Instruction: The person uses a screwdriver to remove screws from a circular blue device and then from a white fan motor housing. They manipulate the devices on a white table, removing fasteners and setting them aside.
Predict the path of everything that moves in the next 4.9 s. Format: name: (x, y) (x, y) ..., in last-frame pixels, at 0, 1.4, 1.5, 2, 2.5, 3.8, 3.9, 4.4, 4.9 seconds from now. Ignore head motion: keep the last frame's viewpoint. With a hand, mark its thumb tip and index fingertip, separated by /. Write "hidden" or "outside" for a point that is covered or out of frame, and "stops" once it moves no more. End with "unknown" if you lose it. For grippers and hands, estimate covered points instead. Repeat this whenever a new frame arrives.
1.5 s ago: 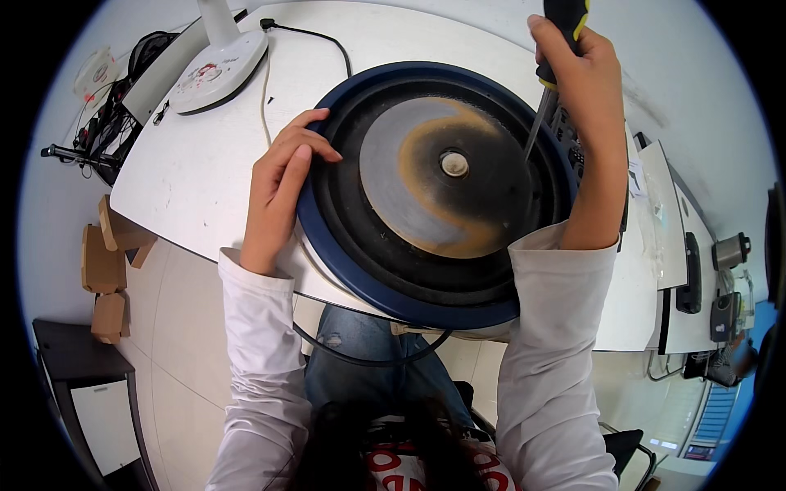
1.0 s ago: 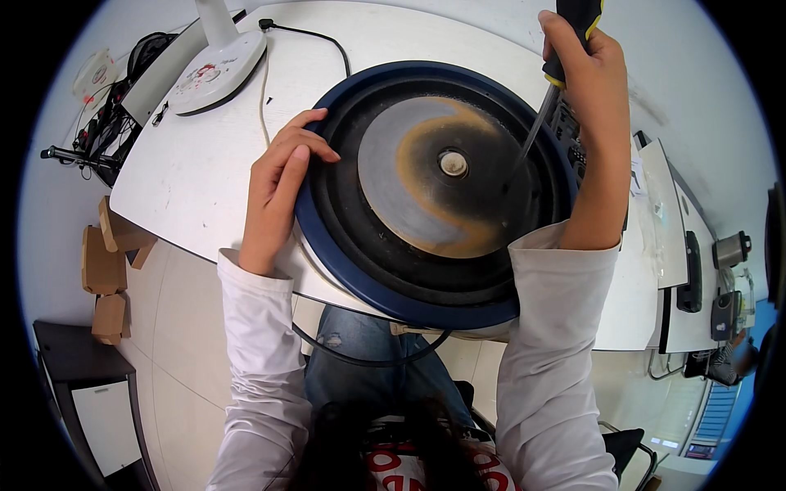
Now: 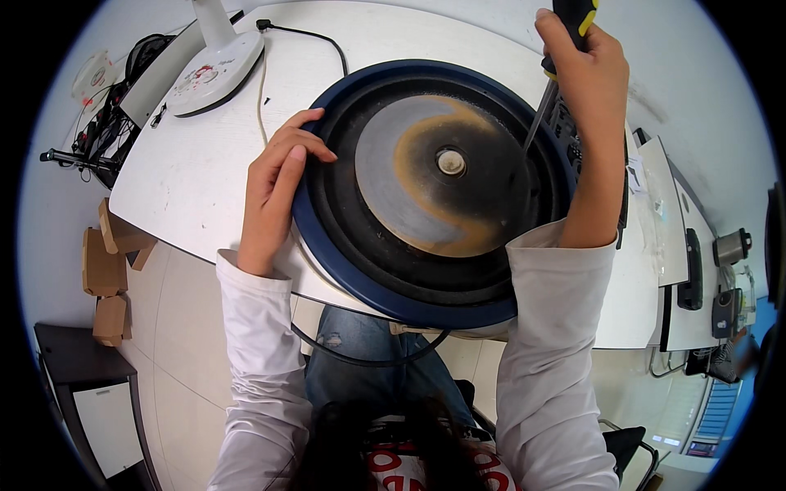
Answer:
black and yellow screwdriver: (553, 71) (617, 214) (619, 206) (608, 181) (617, 174) (606, 354) (604, 358) (606, 375) (597, 406)
small black screw: (267, 101) (267, 101) (267, 101) hidden hidden (471, 406) (467, 411) (455, 416) (441, 408)
right hand: (536, 16)/(549, 47) (605, 222)/(615, 204) (602, 214)/(613, 196) (588, 198)/(596, 183) (603, 189)/(618, 174) (658, 343)/(632, 348) (656, 347)/(630, 352) (663, 367)/(633, 365) (625, 446)/(634, 385)

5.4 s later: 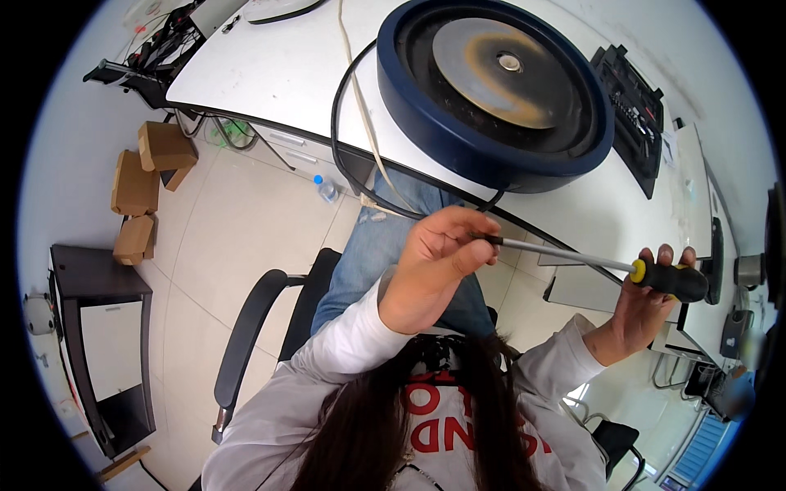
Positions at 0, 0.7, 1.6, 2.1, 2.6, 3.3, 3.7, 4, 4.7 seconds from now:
black and yellow screwdriver: (626, 268) (648, 234) (639, 213) (655, 224) (704, 128) (608, 6) (609, 6) (610, 8) outside
small black screw: (478, 236) (549, 171) (556, 150) (587, 142) (592, 47) (539, 23) stops
beige power cord with plug: (372, 142) (372, 142) (280, 119) outside (289, 11) (296, 13) stops
left hand: (479, 250)/(490, 225) (379, 230)/(380, 218) (88, 209)/(86, 199) outside (343, 21)/(339, 19) (340, 38)/(336, 33) stops
right hand: (655, 306)/(682, 258) (669, 277)/(688, 245) (660, 246)/(675, 228) (672, 259)/(685, 246) (735, 160)/(742, 155) outside stops

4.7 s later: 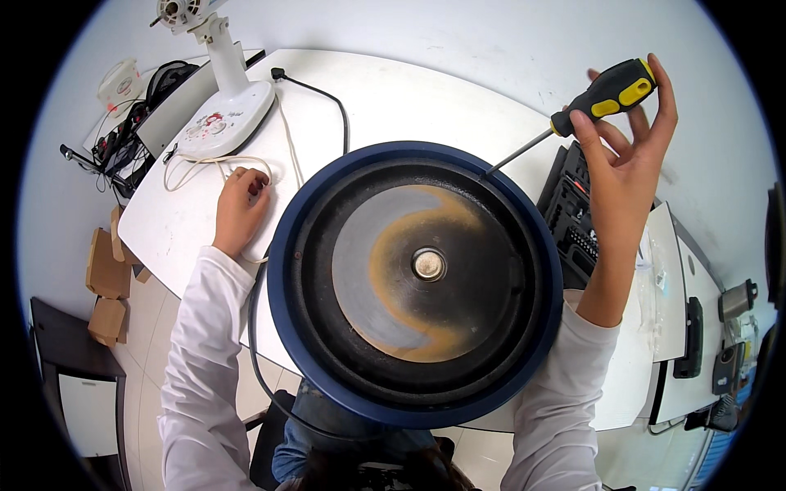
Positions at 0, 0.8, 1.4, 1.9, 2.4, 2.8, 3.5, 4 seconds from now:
black and yellow screwdriver: (561, 124) (565, 137) (558, 129) (559, 142) (564, 137) (568, 136) (563, 129) (560, 134)
right hand: (575, 107)/(647, 65) (610, 115)/(650, 83) (606, 110)/(646, 73) (617, 115)/(646, 78) (603, 119)/(648, 77) (622, 115)/(648, 83) (605, 109)/(636, 71) (605, 109)/(635, 67)

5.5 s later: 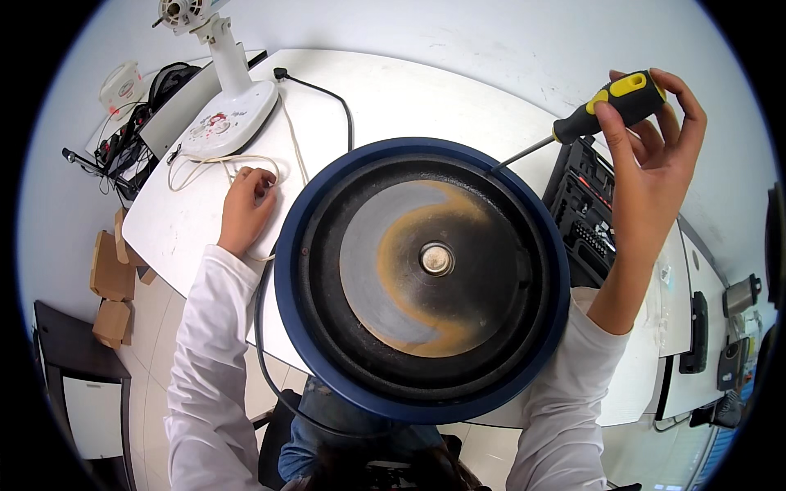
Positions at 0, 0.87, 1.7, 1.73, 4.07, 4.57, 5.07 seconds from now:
black and yellow screwdriver: (566, 130) (582, 133) (573, 129) (573, 129) (592, 127) (626, 130) (648, 137)
left hand: (272, 192)/(271, 182) (271, 192)/(270, 182) (273, 191)/(271, 182) (273, 191)/(271, 182) (272, 192)/(271, 182) (257, 156)/(256, 143) (466, 164)/(464, 160)
right hand: (604, 107)/(649, 72) (625, 111)/(655, 78) (601, 106)/(647, 66) (604, 106)/(648, 67) (635, 99)/(662, 78) (671, 112)/(696, 95) (704, 121)/(731, 110)

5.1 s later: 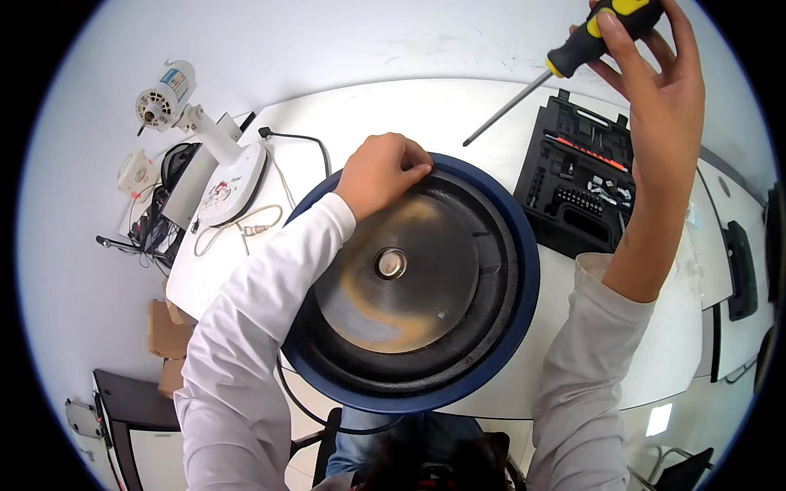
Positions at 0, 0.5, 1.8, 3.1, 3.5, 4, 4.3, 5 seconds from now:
black and yellow screwdriver: (559, 64) (573, 69) (575, 88) (480, 88) (472, 91) (460, 93) (466, 93) (446, 90)
left hand: (422, 166)/(422, 163) (427, 168)/(419, 166) (423, 167)/(418, 164) (422, 203)/(427, 172) (423, 205)/(430, 173) (428, 207)/(429, 171) stops
right hand: (605, 6)/outside (612, 15)/outside (622, 32)/outside (499, 41)/outside (488, 49)/outside (471, 48)/outside (486, 42)/outside (440, 49)/outside

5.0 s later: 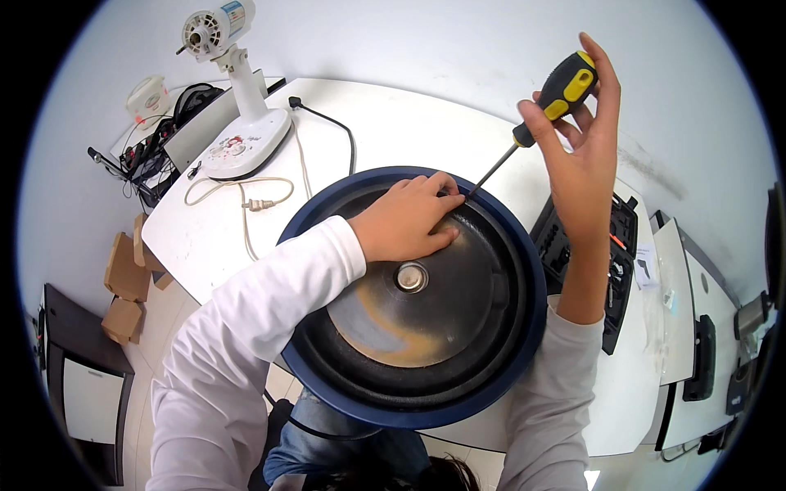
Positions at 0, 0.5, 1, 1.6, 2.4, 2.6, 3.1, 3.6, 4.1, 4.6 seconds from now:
black and yellow screwdriver: (524, 135) (519, 122) (502, 119) (519, 121) (513, 127) (518, 125) (521, 122) (517, 126) (521, 130) (513, 124)
right hand: (536, 98)/(579, 43) (539, 87)/(567, 25) (508, 77)/(535, 22) (534, 73)/(559, 31) (527, 77)/(559, 24) (524, 88)/(564, 24) (542, 79)/(567, 31) (540, 85)/(561, 27) (550, 87)/(562, 25) (531, 75)/(570, 34)

